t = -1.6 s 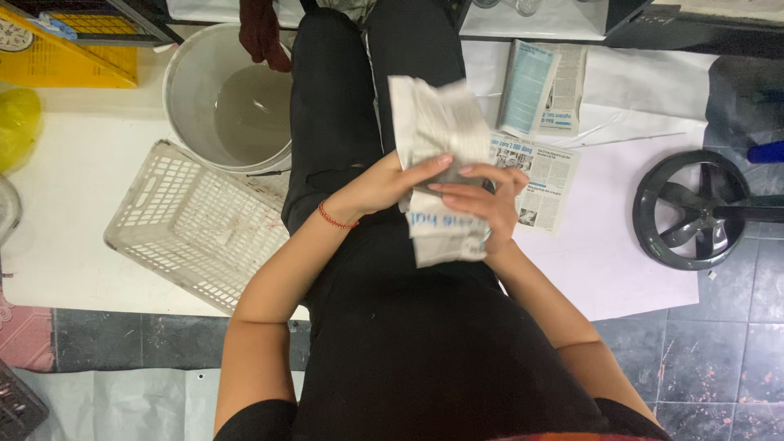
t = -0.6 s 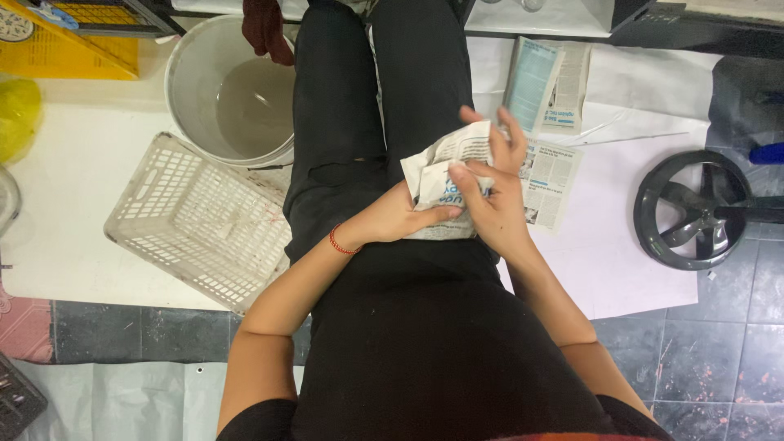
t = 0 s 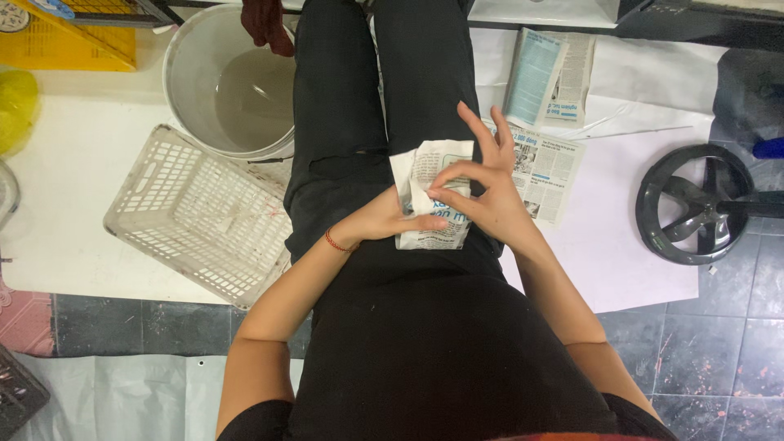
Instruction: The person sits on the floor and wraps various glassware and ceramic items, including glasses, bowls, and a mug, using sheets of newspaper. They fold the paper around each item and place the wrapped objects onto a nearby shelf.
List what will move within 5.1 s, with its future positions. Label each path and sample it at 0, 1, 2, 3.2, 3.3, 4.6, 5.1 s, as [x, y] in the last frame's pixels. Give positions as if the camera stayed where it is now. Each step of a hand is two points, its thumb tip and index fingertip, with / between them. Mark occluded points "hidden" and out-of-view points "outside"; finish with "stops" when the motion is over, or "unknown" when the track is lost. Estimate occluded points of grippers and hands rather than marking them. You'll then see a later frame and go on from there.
small newspaper-wrapped bundle: [432, 196] [433, 213] [433, 175] [445, 116] [448, 113] [298, 39] outside
left hand: [440, 225]/[451, 185] [435, 211]/[449, 191] [413, 152]/[413, 159] [436, 123]/[443, 123] [436, 119]/[445, 124] [286, 33]/[295, 29] outside
right hand: [432, 200]/[442, 194] [437, 193]/[447, 156] [447, 196]/[432, 173] [469, 97]/[471, 100] [471, 100]/[473, 103] [314, 24]/[316, 16] outside

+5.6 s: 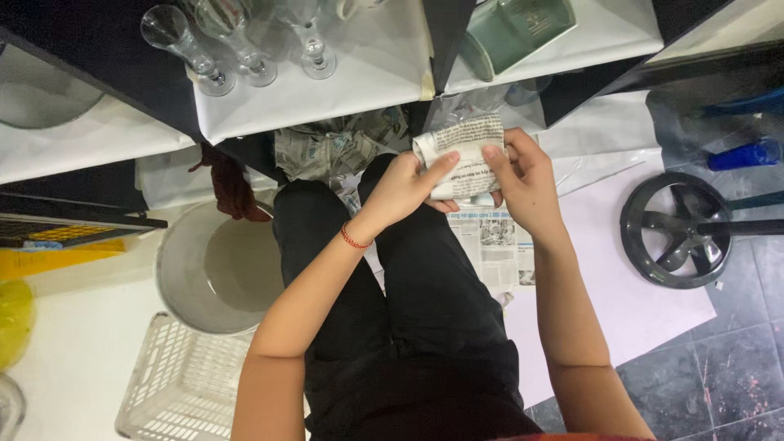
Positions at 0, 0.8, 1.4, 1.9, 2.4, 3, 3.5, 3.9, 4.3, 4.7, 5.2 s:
small newspaper-wrapped bundle: [462, 157] [379, 81] [371, 55] [393, 56] [493, 117] hidden hidden hidden hidden hidden hidden
left hand: [451, 156]/[458, 164] [381, 102]/[395, 94] [394, 62]/[401, 70] [394, 74]/[401, 75] [490, 145]/[492, 121] [566, 116]/[557, 65] [486, 117]/[483, 78] [355, 165]/[358, 140] [163, 268]/[172, 266] [189, 297]/[200, 287] [261, 238]/[266, 227]
right hand: [484, 150]/[481, 148] [413, 132]/[387, 91] [390, 8]/outside [411, 111]/[394, 67] [510, 152]/[501, 127] outside outside [421, 149]/[394, 153] [242, 238]/[203, 248] [235, 233]/[215, 232] [309, 163]/[307, 152]

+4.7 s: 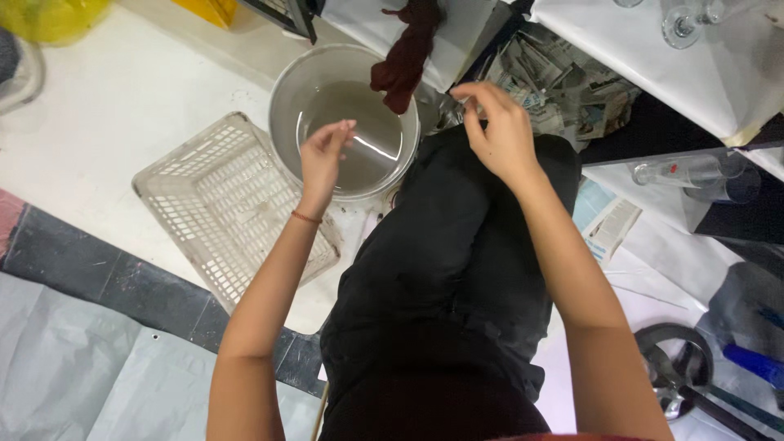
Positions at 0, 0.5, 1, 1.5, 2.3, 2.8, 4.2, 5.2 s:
newspaper sheet with blue headline: hidden hidden hidden [595, 95] [501, 186] [519, 233] [594, 179] [631, 139]
left hand: [346, 125]/[354, 124] [439, 123]/[450, 117] [497, 113]/[503, 95] [544, 110]/[529, 78] [479, 191]/[484, 191] [461, 230]/[458, 208] [579, 203]/[576, 196] [635, 152]/[619, 142]
right hand: [472, 106]/[461, 91] [533, 91]/[546, 79] [592, 74]/[622, 65] [618, 107]/[644, 101] [543, 219]/[585, 197] [566, 235]/[592, 221] outside unknown

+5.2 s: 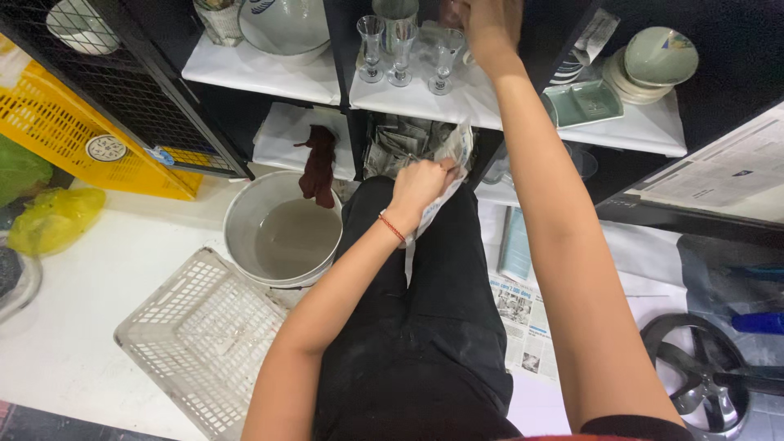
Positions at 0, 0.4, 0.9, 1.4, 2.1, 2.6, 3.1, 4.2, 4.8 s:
newspaper sheet with blue headline: [451, 165] [448, 169] [452, 176] [461, 222] [463, 213] [431, 227] [441, 229] [425, 237] [432, 237]
white mug with colorful pattern: hidden hidden [498, 46] [508, 136] [466, 255] [469, 269] [453, 288] [441, 305] [435, 299]
left hand: [456, 172]/[447, 170] [455, 181]/[444, 180] [456, 189]/[446, 187] [459, 243]/[459, 239] [449, 274]/[441, 279] [419, 247]/[414, 229] [446, 266]/[440, 243] [409, 259]/[434, 264] [400, 283]/[419, 259]

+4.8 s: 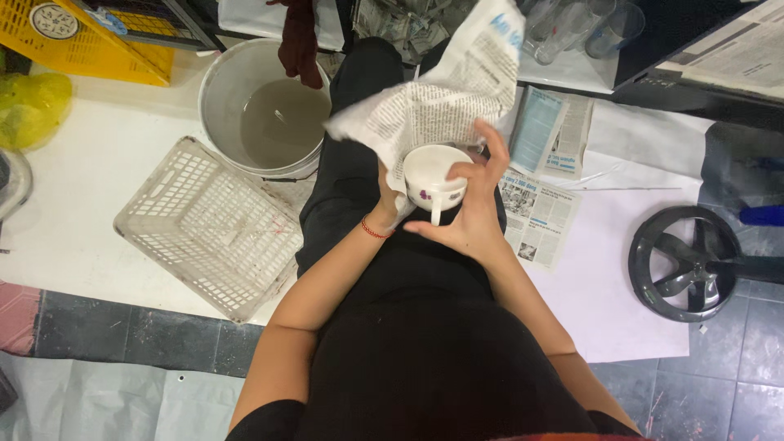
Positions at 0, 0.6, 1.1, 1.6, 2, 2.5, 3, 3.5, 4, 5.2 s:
newspaper sheet with blue headline: [435, 110] [413, 102] [429, 113] [426, 117] [398, 117] [394, 129] [396, 128] [385, 164] [430, 138] [409, 131]
white mug with colorful pattern: [436, 179] [437, 181] [469, 172] [456, 172] [438, 166] [431, 178] [433, 176] [434, 186] [434, 183] [423, 159]
left hand: [397, 164]/[420, 139] [402, 170]/[435, 152] [440, 212]/[446, 168] [442, 204]/[444, 156] [428, 204]/[432, 144] [430, 217]/[432, 159] [420, 206]/[416, 153] [421, 208]/[419, 157] [421, 200]/[413, 152] [445, 195]/[441, 163]
right hand: [407, 225]/[453, 170] [392, 228]/[481, 153] [459, 204]/[479, 149] [441, 216]/[477, 142] [450, 202]/[473, 144] [474, 204]/[482, 192] [469, 200]/[481, 189] [522, 204]/[518, 152] [516, 156]/[510, 147] [464, 202]/[499, 173]

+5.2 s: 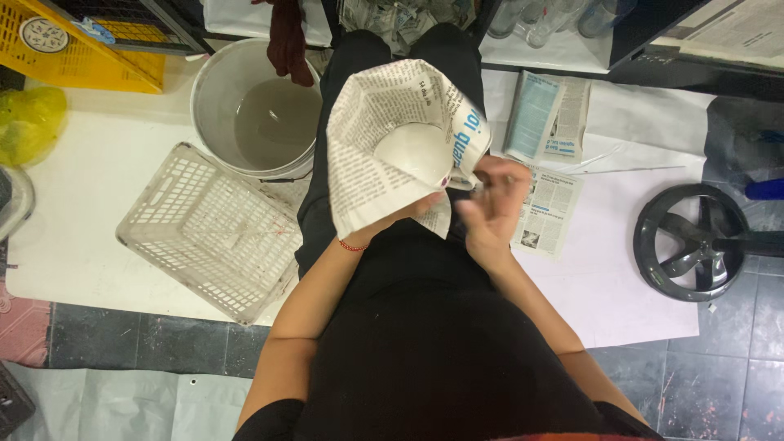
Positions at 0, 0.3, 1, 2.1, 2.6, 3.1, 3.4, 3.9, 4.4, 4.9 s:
newspaper sheet with blue headline: [398, 129] [404, 124] [411, 123] [405, 129] [428, 140] [432, 135] [425, 131] [427, 136] [416, 187] [398, 198]
white mug with colorful pattern: [414, 157] [417, 166] [428, 162] [426, 173] [438, 179] [445, 169] [437, 164] [442, 172] [430, 231] [442, 228]
left hand: [439, 192]/[433, 160] [409, 173]/[396, 144] [443, 201]/[432, 168] [434, 215]/[435, 174] [440, 218]/[437, 161] [453, 196]/[439, 155] [450, 184]/[425, 151] [372, 205]/[398, 150] [370, 109]/[408, 133] [392, 152]/[408, 142]
right hand: [457, 199]/[491, 168] [460, 192]/[482, 179] [472, 204]/[465, 194] [446, 214]/[478, 145] [443, 226]/[442, 193] [459, 234]/[451, 198] [422, 240]/[437, 182] [424, 226]/[431, 187] [450, 276]/[436, 225] [456, 269]/[445, 209]

